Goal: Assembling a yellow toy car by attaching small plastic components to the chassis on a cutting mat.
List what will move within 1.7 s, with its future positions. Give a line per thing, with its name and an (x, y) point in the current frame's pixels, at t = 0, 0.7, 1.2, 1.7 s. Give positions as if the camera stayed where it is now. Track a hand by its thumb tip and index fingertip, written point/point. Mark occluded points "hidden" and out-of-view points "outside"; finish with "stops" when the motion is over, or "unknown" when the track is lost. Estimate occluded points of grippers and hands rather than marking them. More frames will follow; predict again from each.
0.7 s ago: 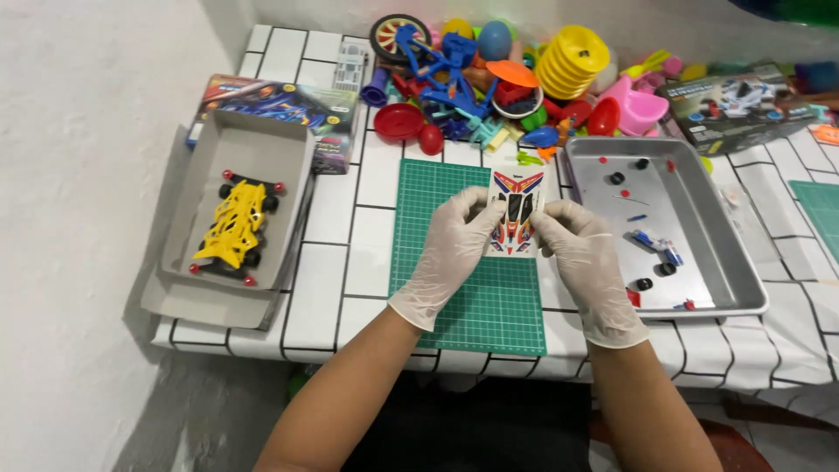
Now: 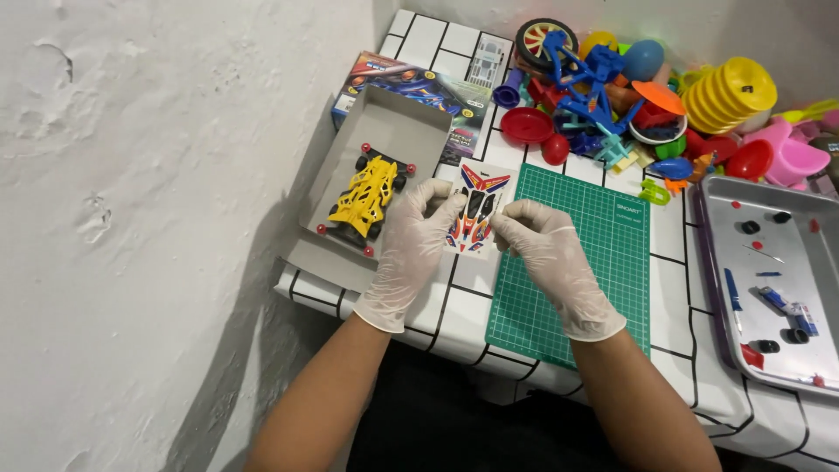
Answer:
colorful sticker sheet: (477, 208) (411, 165) (394, 165) (387, 165)
left hand: (468, 195)/(463, 199) (359, 174)/(361, 159) (355, 176)/(354, 162) (328, 175)/(315, 145)
right hand: (482, 217)/(492, 231) (421, 173)/(426, 181) (408, 178)/(409, 177) (433, 182)/(437, 180)

